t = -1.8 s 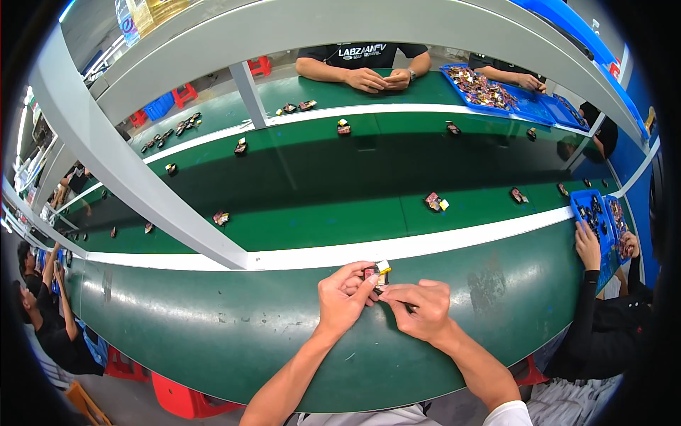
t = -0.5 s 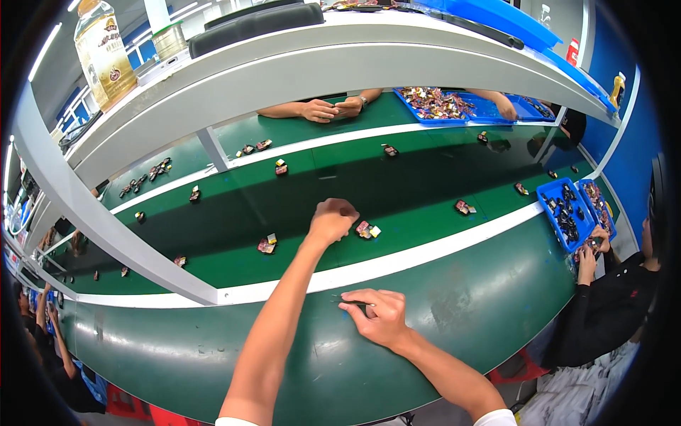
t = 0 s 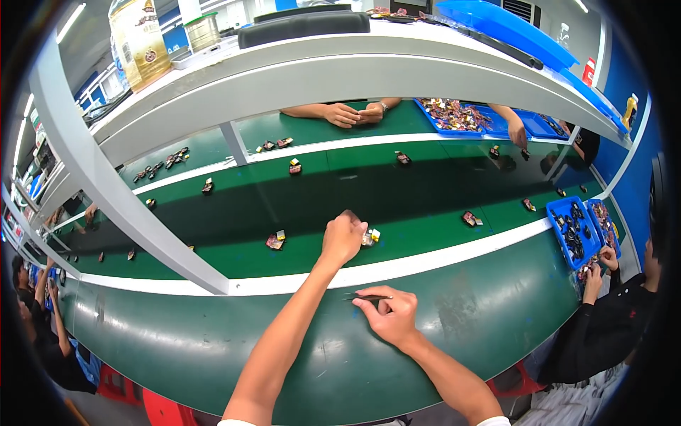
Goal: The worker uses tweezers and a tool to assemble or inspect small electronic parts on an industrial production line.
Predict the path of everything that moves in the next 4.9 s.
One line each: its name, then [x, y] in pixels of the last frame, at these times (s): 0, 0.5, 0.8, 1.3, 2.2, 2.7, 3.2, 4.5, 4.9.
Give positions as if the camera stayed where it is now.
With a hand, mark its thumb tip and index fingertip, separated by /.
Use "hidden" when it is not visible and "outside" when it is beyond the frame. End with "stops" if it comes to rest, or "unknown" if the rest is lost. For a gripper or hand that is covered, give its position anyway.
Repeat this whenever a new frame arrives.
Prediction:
black tweezers: [368, 297] [377, 290] [379, 297] [382, 294] [381, 293] [381, 301] [379, 306] [372, 312] [371, 314]
small black electronic module with battery: [369, 236] [324, 292] [319, 291] [329, 291] [330, 293] [331, 295] [330, 296] [333, 298] [336, 300]
left hand: [362, 225]/[355, 225] [335, 285]/[337, 280] [341, 287]/[344, 284] [345, 291]/[347, 287] [342, 292]/[346, 288] [342, 294]/[348, 292] stops
right hand: [359, 299]/[365, 296] [370, 294]/[375, 287] [371, 299]/[377, 293] [370, 299]/[375, 292] [369, 297]/[373, 292] [365, 305]/[369, 300] [362, 307]/[368, 304] [359, 312]/[363, 310] [359, 313]/[361, 314]

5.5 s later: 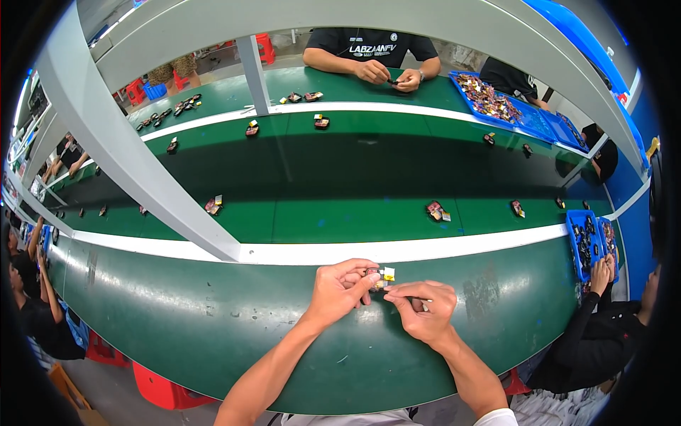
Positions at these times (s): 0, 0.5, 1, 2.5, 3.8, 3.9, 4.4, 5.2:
black tweezers: [404, 297] [404, 300] [402, 302] [398, 285] [407, 275] [407, 275] [411, 271] [410, 271]
small black electronic module with battery: [382, 279] [379, 278] [379, 279] [271, 204] stops
small black electronic module with battery: [437, 212] [437, 212] [437, 212] [422, 217] [396, 269] [396, 269] [397, 271] [391, 267]
left hand: [374, 275]/[377, 268] [371, 274]/[375, 267] [371, 273]/[375, 269] [385, 209]/[377, 206] [372, 264]/[370, 260] stops
right hand: [392, 293]/[395, 296] [389, 293]/[391, 298] [388, 294]/[388, 299] [384, 284]/[389, 283] [396, 279]/[402, 273] stops

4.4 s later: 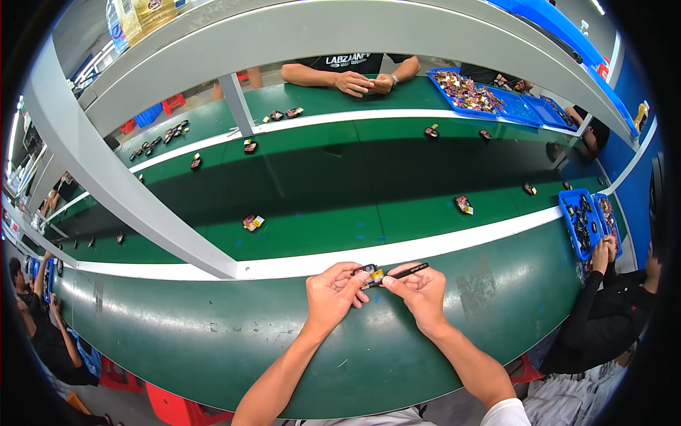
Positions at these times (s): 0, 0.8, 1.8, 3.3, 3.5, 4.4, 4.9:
black tweezers: [400, 274] [399, 273] [395, 277] [387, 281] stops
left hand: [363, 273]/[363, 267] [359, 272]/[359, 265] [356, 270]/[362, 266] stops
right hand: [388, 280]/[390, 274] [386, 279]/[388, 273] [380, 281]/[386, 276] [374, 286]/[379, 279] [371, 287]/[377, 281] stops

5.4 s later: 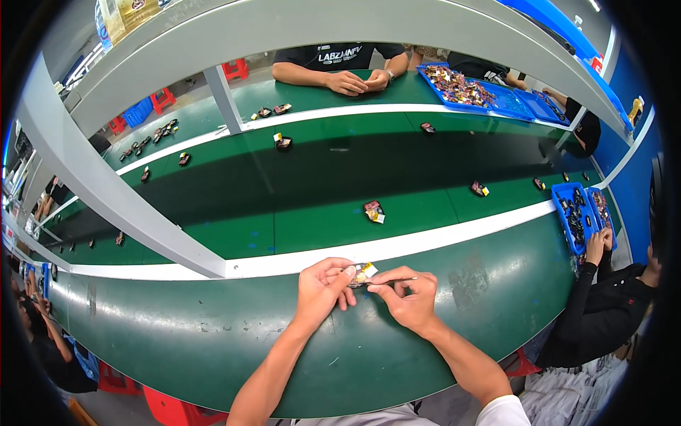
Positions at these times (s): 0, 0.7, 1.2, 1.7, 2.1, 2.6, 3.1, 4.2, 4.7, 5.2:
black tweezers: [387, 281] [384, 282] [385, 272] [386, 268] [382, 269] [392, 261] [388, 267] [392, 265] [390, 274] [387, 274]
small black electronic module with battery: [362, 275] [358, 273] [347, 257] [321, 187] [195, 214] stops
small black electronic module with battery: [375, 212] [375, 212] [375, 212] [375, 212] [339, 221] [349, 265] [349, 266] stops
left hand: [352, 269]/[355, 266] [355, 274]/[355, 265] [340, 255]/[339, 250] [315, 192]/[311, 187] [326, 211]/[319, 209] [341, 262]/[343, 257] [346, 267]/[346, 262] [350, 268]/[352, 263] [348, 267]/[351, 263] [345, 266]/[349, 261]
right hand: [375, 284]/[378, 281] [373, 283]/[375, 281] [374, 275]/[379, 272] [375, 270]/[380, 263] [370, 272]/[376, 265] [381, 265]/[388, 257] [376, 272]/[382, 266] [376, 273]/[381, 267] [373, 278]/[379, 273] [372, 278]/[376, 274]

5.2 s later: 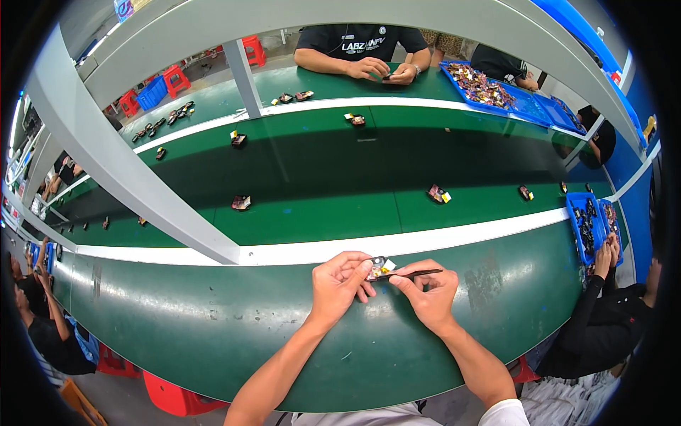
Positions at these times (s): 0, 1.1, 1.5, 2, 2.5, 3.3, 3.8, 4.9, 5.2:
black tweezers: [411, 274] [408, 277] [408, 288] [406, 291] [419, 267] [400, 273] [411, 261] stops
small black electronic module with battery: [381, 267] [381, 271] [382, 274] [381, 273] [337, 207] [284, 206] stops
small black electronic module with battery: [438, 194] [438, 194] [438, 194] [438, 194] [438, 194] [420, 206] [395, 267] [386, 267] [385, 267]
left hand: [369, 263]/[372, 258] [368, 265]/[373, 260] [369, 265]/[374, 262] [372, 271]/[372, 262] [325, 203]/[325, 205] [378, 197]/[372, 200] [367, 259]/[365, 254] [371, 265]/[372, 258] [372, 265]/[373, 258]
right hand: [395, 277]/[400, 273] [393, 280]/[398, 275] [393, 284]/[396, 287] [390, 285]/[392, 288] [404, 267]/[410, 264] [392, 275]/[398, 271] [398, 265]/[404, 260] stops

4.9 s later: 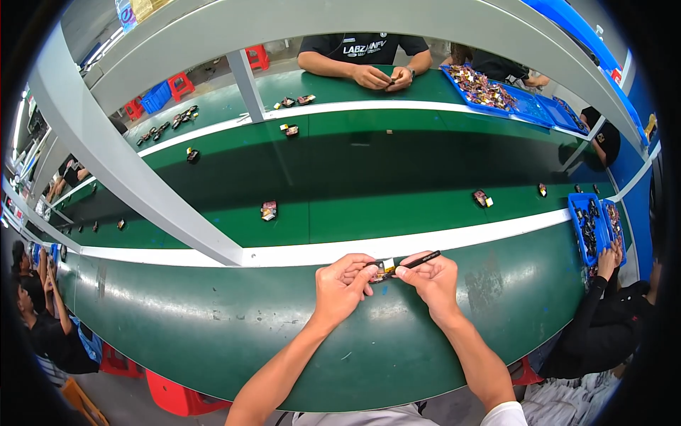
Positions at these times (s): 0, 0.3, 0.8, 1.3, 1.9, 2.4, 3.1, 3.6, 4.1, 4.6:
black tweezers: [413, 263] [413, 263] [417, 271] [413, 277] [410, 279] [408, 278] [404, 287] [399, 291] [398, 273] [399, 272]
small black electronic module with battery: [383, 269] [382, 270] [380, 272] [377, 270] [377, 270] [377, 271] [380, 275] [379, 272] [332, 200] [336, 200]
left hand: [373, 267]/[374, 261] [373, 267]/[374, 260] [370, 265]/[373, 262] [369, 264]/[372, 261] [369, 264]/[371, 261] [369, 265]/[371, 261] [372, 267]/[374, 263] [373, 272]/[371, 263] [309, 196]/[305, 197] [407, 190]/[404, 188]
right hand: [400, 270]/[404, 264] [400, 272]/[403, 266] [397, 276]/[404, 271] [394, 278]/[400, 274] [393, 278]/[399, 275] [391, 280]/[397, 274] [391, 285]/[393, 286] [386, 287]/[387, 288] [392, 270]/[398, 267] [393, 272]/[398, 269]

